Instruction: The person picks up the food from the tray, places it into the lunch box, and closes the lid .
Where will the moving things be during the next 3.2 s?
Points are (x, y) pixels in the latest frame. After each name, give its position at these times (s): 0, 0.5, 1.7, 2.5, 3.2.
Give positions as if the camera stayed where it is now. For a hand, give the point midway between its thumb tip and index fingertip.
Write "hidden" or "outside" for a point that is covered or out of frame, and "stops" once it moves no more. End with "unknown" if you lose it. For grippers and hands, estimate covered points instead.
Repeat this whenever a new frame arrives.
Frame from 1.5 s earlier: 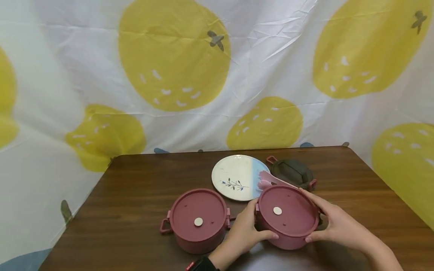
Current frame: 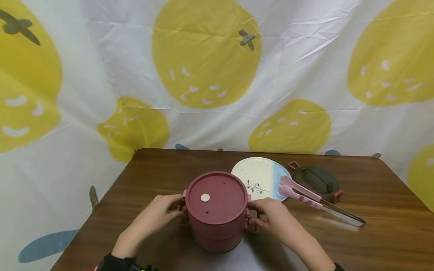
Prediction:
smoky transparent lid with handle: (316, 181) (316, 181) (316, 181) (316, 184) (277, 157)
left hand: (187, 201) (189, 201) (188, 182) (203, 181) (201, 180)
right hand: (241, 206) (240, 209) (242, 193) (314, 179) (280, 149)

